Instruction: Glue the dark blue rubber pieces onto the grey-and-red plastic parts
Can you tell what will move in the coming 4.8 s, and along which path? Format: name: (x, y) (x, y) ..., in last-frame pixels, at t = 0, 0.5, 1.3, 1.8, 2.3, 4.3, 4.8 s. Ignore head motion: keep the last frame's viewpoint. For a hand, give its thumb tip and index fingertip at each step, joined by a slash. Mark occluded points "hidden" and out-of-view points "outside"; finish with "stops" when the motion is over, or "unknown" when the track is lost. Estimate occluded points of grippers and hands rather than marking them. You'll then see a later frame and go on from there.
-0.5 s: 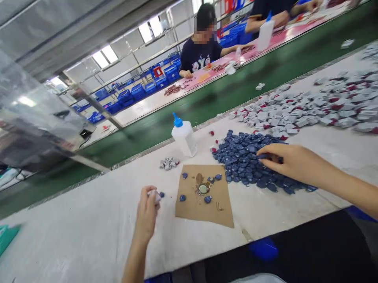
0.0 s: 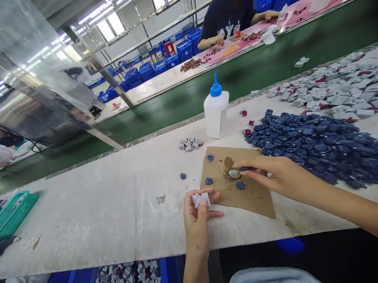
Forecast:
grey-and-red plastic part: (201, 200) (195, 200) (197, 189) (201, 185) (208, 191) hidden hidden
dark blue rubber piece: (245, 169) (236, 168) (242, 170) (240, 170) (236, 173) hidden hidden
grey-and-red plastic part: (301, 62) (301, 62) (301, 62) (301, 62) (301, 62) (301, 62) (245, 117)
left hand: (204, 195)/(203, 194) (206, 204)/(194, 189) (199, 193)/(197, 188) (204, 191)/(200, 194) (216, 193)/(208, 189) (190, 109)/(186, 97) unknown
right hand: (245, 171)/(233, 168) (234, 171)/(227, 170) (239, 171)/(236, 169) (237, 170)/(234, 169) (233, 175)/(229, 174) unknown

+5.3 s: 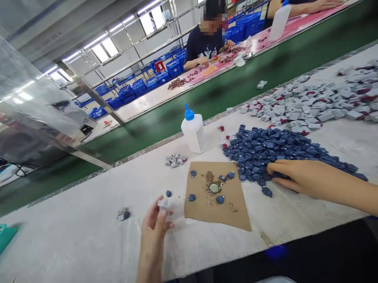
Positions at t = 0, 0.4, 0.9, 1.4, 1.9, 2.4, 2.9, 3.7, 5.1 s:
grey-and-red plastic part: (164, 205) (193, 207) (190, 215) (189, 215) (165, 223) (139, 225) stops
dark blue rubber piece: hidden (251, 185) (212, 191) (198, 213) (171, 223) hidden hidden (145, 228) (145, 228)
grey-and-red plastic part: hidden hidden hidden hidden hidden hidden hidden (170, 197) (194, 208)
left hand: (164, 205)/(162, 198) (199, 210)/(192, 201) (194, 218)/(192, 210) (194, 218)/(192, 214) (168, 228)/(163, 226) (178, 171)/(178, 163) (177, 163)/(175, 162) (175, 198)/(173, 186) (198, 210)/(195, 205)
right hand: (276, 175)/(274, 176) (252, 186)/(248, 184) (216, 191)/(211, 193) (199, 216)/(196, 215) (215, 202)/(205, 193) unknown

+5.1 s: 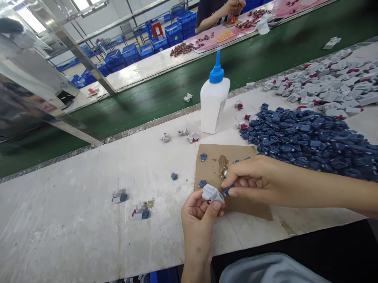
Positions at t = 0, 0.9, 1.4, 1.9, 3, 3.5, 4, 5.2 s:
grey-and-red plastic part: (213, 194) (218, 199) (239, 192) hidden hidden hidden hidden (144, 197)
dark blue rubber piece: (227, 190) (229, 198) (253, 206) (245, 201) hidden hidden (143, 202) (143, 202)
grey-and-red plastic part: (188, 97) (188, 97) (188, 97) (188, 97) (188, 97) (169, 112) (147, 129) (208, 205)
left hand: (222, 197)/(212, 191) (231, 203)/(222, 199) (230, 194)/(234, 180) (231, 195)/(236, 185) (135, 189)/(127, 180) (139, 117)/(135, 114) (135, 136)/(143, 133) (213, 205)/(198, 192)
right hand: (231, 193)/(227, 197) (227, 198)/(230, 200) (238, 155)/(206, 191) (268, 159)/(238, 205) unknown

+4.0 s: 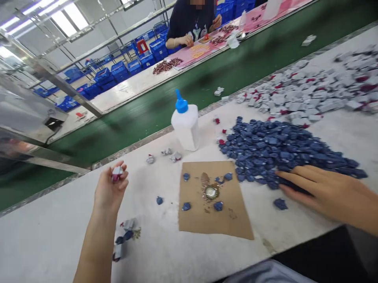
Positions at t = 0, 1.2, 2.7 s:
grey-and-red plastic part: (117, 172) (185, 239) (178, 241)
left hand: (116, 167)/(124, 163) (191, 237)/(180, 220) (188, 243)/(183, 228)

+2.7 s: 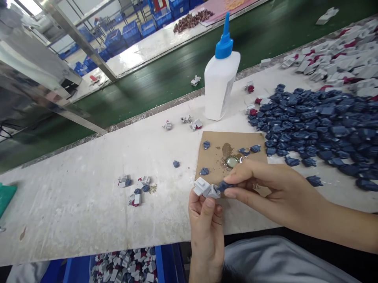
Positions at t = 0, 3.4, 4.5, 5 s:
grey-and-red plastic part: (206, 189) (150, 208) stops
dark blue rubber piece: (223, 186) (155, 213) stops
grey-and-red plastic part: (196, 80) (224, 197) (196, 188) (199, 188)
dark blue rubber piece: hidden (293, 168) (234, 155) (229, 162)
left hand: (212, 193)/(204, 184) (220, 196)/(215, 189) (205, 191)/(207, 186) (212, 191)/(206, 187)
right hand: (226, 192)/(231, 189) (300, 176)/(291, 180) (240, 157)/(222, 151) (235, 165)/(227, 165)

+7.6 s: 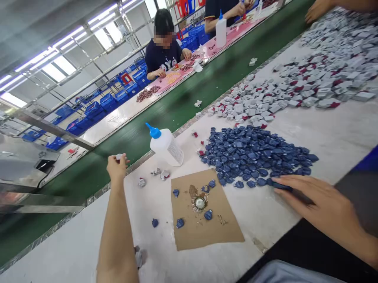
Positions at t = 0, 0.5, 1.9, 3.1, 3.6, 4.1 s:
grey-and-red plastic part: (120, 157) (140, 273) (186, 251) (116, 281) hidden hidden
dark blue rubber piece: (273, 182) (221, 204) (194, 235) hidden hidden hidden
left hand: (124, 154)/(122, 154) (152, 255)/(145, 245) (195, 251)/(192, 244) (144, 266)/(132, 258) (149, 242)/(141, 225) (187, 236)/(184, 231)
right hand: (280, 189)/(275, 182) (227, 204)/(215, 204) (194, 238)/(196, 241) (191, 239)/(179, 219) unknown

